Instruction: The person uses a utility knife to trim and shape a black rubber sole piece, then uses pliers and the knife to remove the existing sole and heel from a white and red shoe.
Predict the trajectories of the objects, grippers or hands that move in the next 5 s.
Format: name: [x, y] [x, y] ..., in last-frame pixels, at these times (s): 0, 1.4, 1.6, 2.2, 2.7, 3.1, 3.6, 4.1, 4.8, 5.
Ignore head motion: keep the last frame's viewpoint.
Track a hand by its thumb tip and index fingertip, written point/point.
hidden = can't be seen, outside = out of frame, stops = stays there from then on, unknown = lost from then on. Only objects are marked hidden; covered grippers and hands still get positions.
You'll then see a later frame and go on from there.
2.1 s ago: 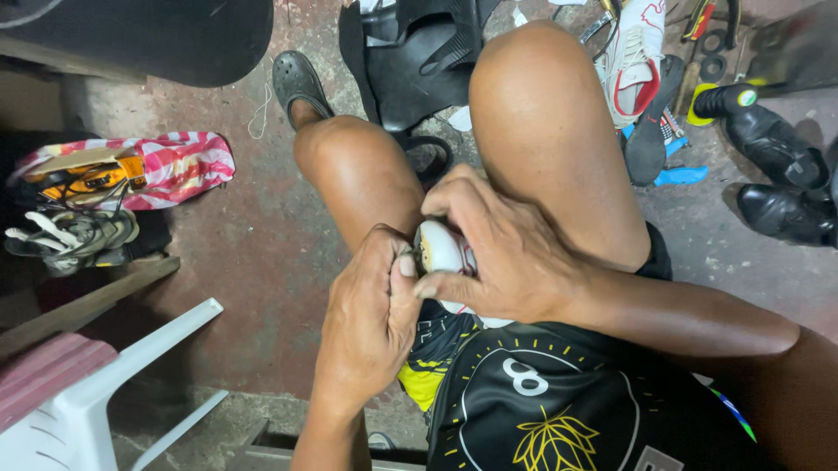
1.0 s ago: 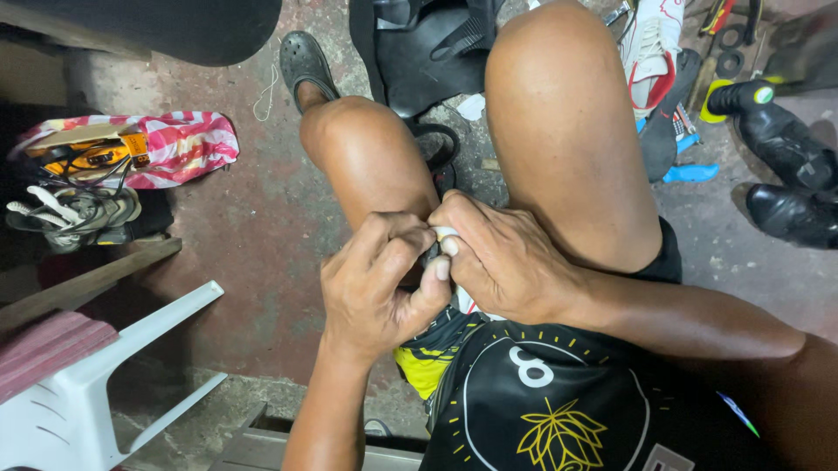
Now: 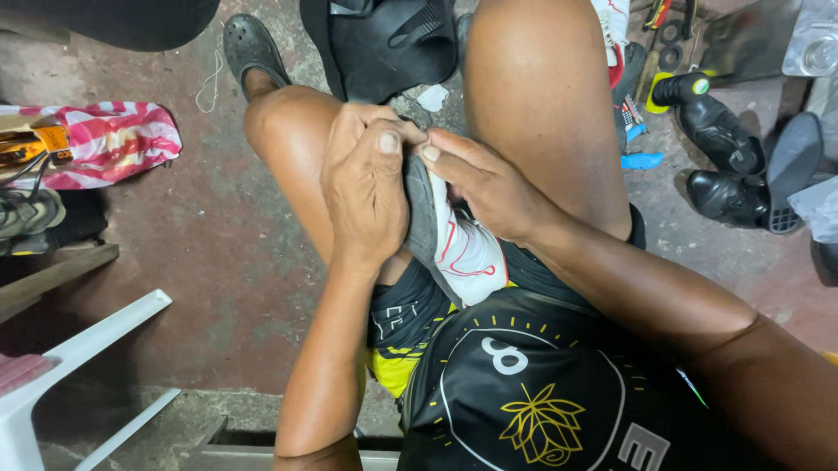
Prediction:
white and red sneaker with black sole: [449, 235] [455, 215] [453, 243] [336, 224] [331, 203] [351, 167] [375, 148] [393, 168] [441, 229] [428, 219]
metal utility knife: hidden hidden hidden [490, 40] [490, 40] [490, 40] [534, 15] [702, 22] [491, 157] [512, 138]
left hand: [390, 129]/[414, 138] [415, 172]/[437, 172] [438, 207]/[452, 194] [226, 197]/[321, 173] [254, 144]/[321, 157] [281, 115]/[321, 131] [299, 92]/[350, 113] [308, 102]/[352, 139] [409, 127]/[433, 164] [373, 142]/[416, 161]
right hand: [429, 153]/[413, 161] [470, 142]/[437, 170] [439, 151]/[420, 177] [638, 70]/[624, 68] [514, 91]/[520, 91] [493, 50]/[504, 20] [532, 8]/[536, 12] [711, 36]/[660, 32] [508, 198]/[479, 191] [533, 172]/[498, 172]

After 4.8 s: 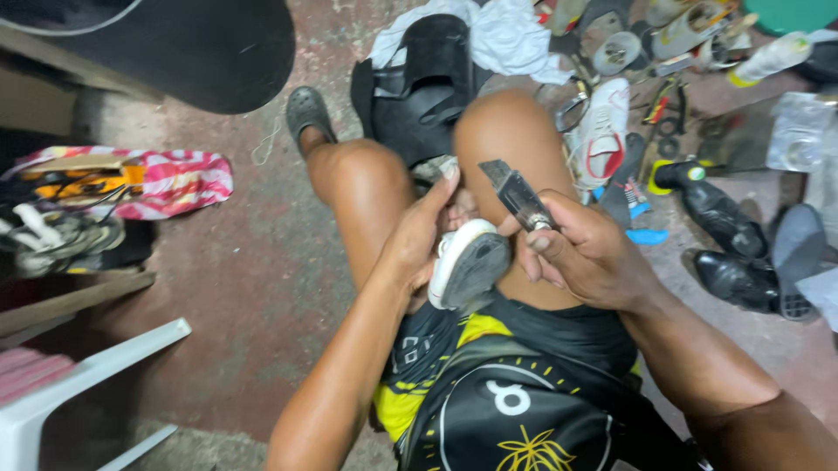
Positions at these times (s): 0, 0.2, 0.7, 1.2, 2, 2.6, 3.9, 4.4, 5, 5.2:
white and red sneaker with black sole: [467, 262] [457, 250] [477, 214] [448, 220] [434, 216] [431, 214] [427, 248] [429, 262] [421, 269] [425, 271]
metal utility knife: [519, 199] [539, 183] [549, 188] [508, 224] [465, 250] [474, 255] [467, 302] [424, 249] [430, 254] [429, 266]
left hand: [445, 168]/[465, 201] [414, 176]/[450, 197] [492, 206]/[471, 173] [415, 171]/[414, 176] [413, 202]/[380, 180] [416, 198]/[381, 166] [403, 282]/[405, 276] [443, 298]/[427, 298] [437, 295]/[406, 308] [426, 307]/[379, 281]
right hand: [534, 232]/[506, 226] [558, 210]/[525, 210] [567, 204]/[541, 207] [521, 239]/[510, 228] [502, 265]/[481, 230] [507, 270]/[492, 247] [522, 328]/[503, 286] [437, 293]/[441, 247] [436, 294]/[440, 261] [439, 305]/[432, 262]

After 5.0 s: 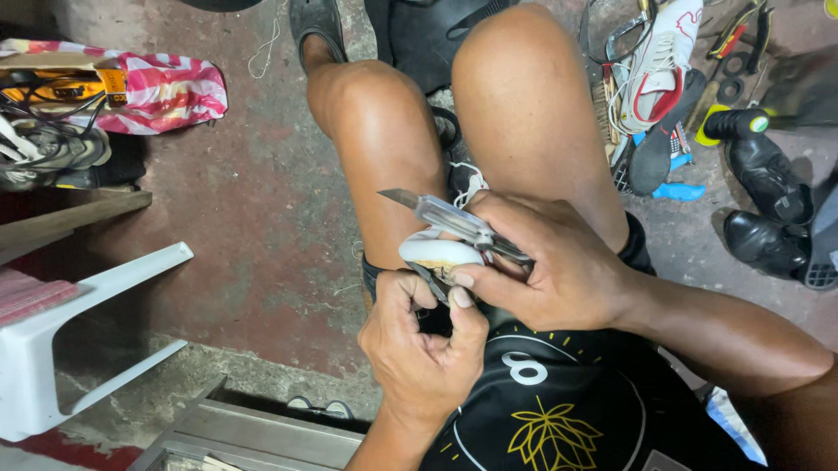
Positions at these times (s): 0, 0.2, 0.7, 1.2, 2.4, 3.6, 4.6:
white and red sneaker with black sole: [446, 246] [452, 249] [463, 238] [475, 233] [481, 225] [463, 115] [464, 94]
metal utility knife: [452, 220] [449, 233] [504, 241] [501, 288] [499, 196] [532, 163] [550, 190]
left hand: [463, 278]/[426, 289] [451, 293]/[397, 256] [469, 295]/[426, 275] [487, 299]/[438, 285] [506, 285]/[455, 270] [483, 205]/[470, 200] [497, 180]/[484, 175]
right hand: [462, 275]/[469, 237] [464, 288]/[460, 237] [530, 283]/[524, 236] [546, 327]/[540, 282] [500, 273]/[499, 208] [499, 207]/[525, 163] [587, 218]/[593, 186]

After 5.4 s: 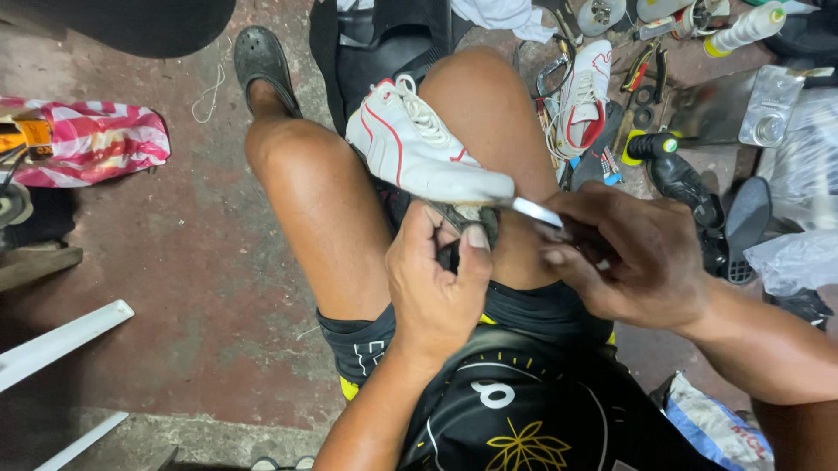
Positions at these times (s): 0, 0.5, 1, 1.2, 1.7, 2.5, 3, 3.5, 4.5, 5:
white and red sneaker with black sole: [422, 150] [427, 139] [434, 146] [435, 144] [435, 142] [425, 147] [432, 143] [439, 140] [435, 141] [420, 135]
metal utility knife: [534, 213] [514, 155] [531, 213] [519, 210] [548, 223] [596, 156] [563, 217] [519, 211] [534, 207] [545, 173]
left hand: [474, 232]/[461, 220] [453, 213]/[464, 184] [486, 218]/[472, 215] [489, 221]/[471, 221] [496, 218]/[480, 215] [504, 193]/[468, 240] [478, 211]/[472, 208] [485, 211]/[471, 213] [495, 218]/[477, 221] [495, 187]/[470, 231]
right hand: [538, 243]/[553, 205] [488, 197]/[518, 147] [556, 233]/[560, 208] [539, 238]/[539, 209] [582, 249]/[575, 217] [532, 192]/[569, 179] [570, 231]/[592, 211] [553, 243]/[560, 206] [569, 248]/[577, 213] [515, 194]/[555, 173]

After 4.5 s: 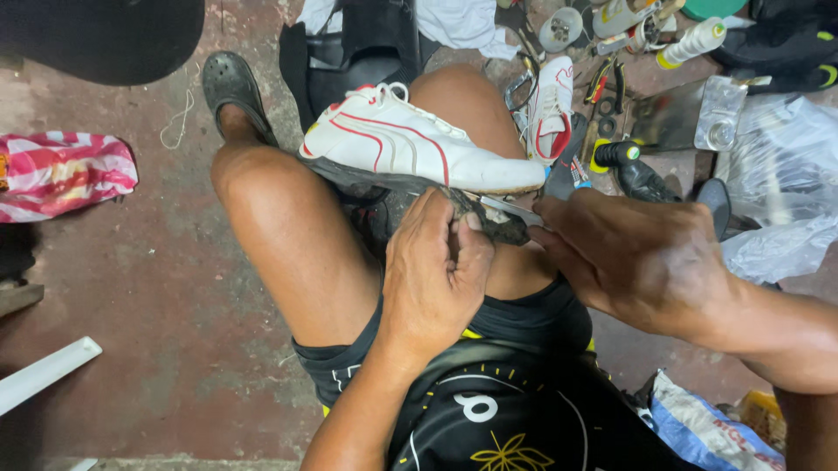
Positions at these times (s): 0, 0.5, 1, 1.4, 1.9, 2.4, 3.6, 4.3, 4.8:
white and red sneaker with black sole: [414, 149] [399, 144] [403, 137] [417, 140] [418, 141] [421, 141] [427, 137] [416, 143] [401, 135]
metal utility knife: [511, 211] [519, 177] [536, 165] [520, 212] [518, 217] [513, 219] [513, 206] [551, 167] [578, 112]
left hand: [474, 222]/[457, 226] [473, 192]/[451, 235] [473, 205]/[459, 211] [469, 204]/[467, 205] [471, 203]/[467, 209] [475, 209]/[468, 216] [478, 210]/[480, 201] [475, 188]/[436, 244] [473, 198]/[458, 218]
right hand: [545, 249]/[551, 215] [492, 198]/[528, 178] [528, 194]/[559, 170] [542, 241]/[555, 211] [541, 259]/[551, 221] [538, 260]/[541, 209] [542, 257]/[549, 207] [497, 201]/[551, 184] [518, 160]/[545, 142]

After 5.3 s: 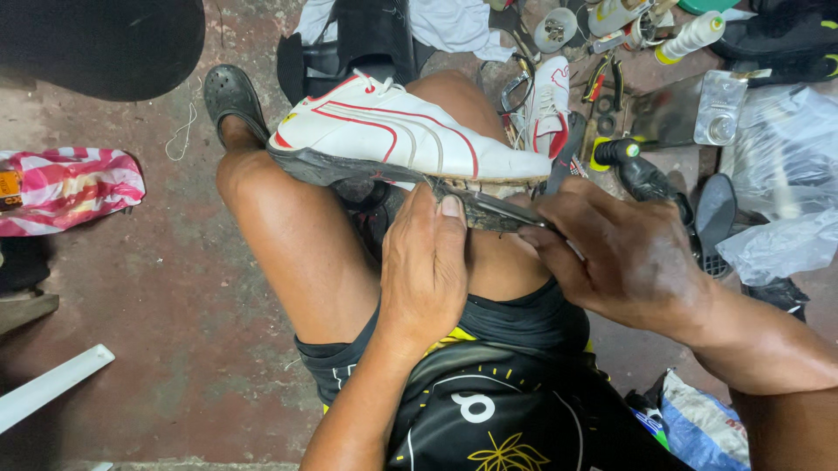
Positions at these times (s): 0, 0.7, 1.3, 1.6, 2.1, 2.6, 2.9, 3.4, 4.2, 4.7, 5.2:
white and red sneaker with black sole: [403, 137] [401, 143] [401, 141] [398, 142] [391, 146] [391, 150] [390, 154] [389, 151] [380, 147] [372, 146] [371, 147]
metal utility knife: [505, 211] [507, 204] [485, 200] [484, 201] [576, 135] [567, 72] [565, 67] [574, 81] [572, 135] [563, 147] [541, 168]
left hand: [450, 201]/[453, 202] [458, 207]/[455, 208] [457, 214]/[460, 182] [459, 210]/[458, 202] [490, 192]/[460, 238] [500, 191]/[454, 245] [499, 195]/[451, 250] [499, 198]/[457, 248] [437, 184]/[415, 236] [435, 201]/[421, 231] [421, 219]/[414, 231]
right hand: [535, 238]/[543, 209] [538, 231]/[548, 212] [506, 232]/[524, 210] [512, 231]/[540, 222] [536, 183]/[573, 166] [528, 141]/[544, 121] [533, 138]/[563, 130] [528, 153]/[554, 135] [504, 189]/[523, 161] [493, 201]/[510, 165] [528, 189]/[546, 173]

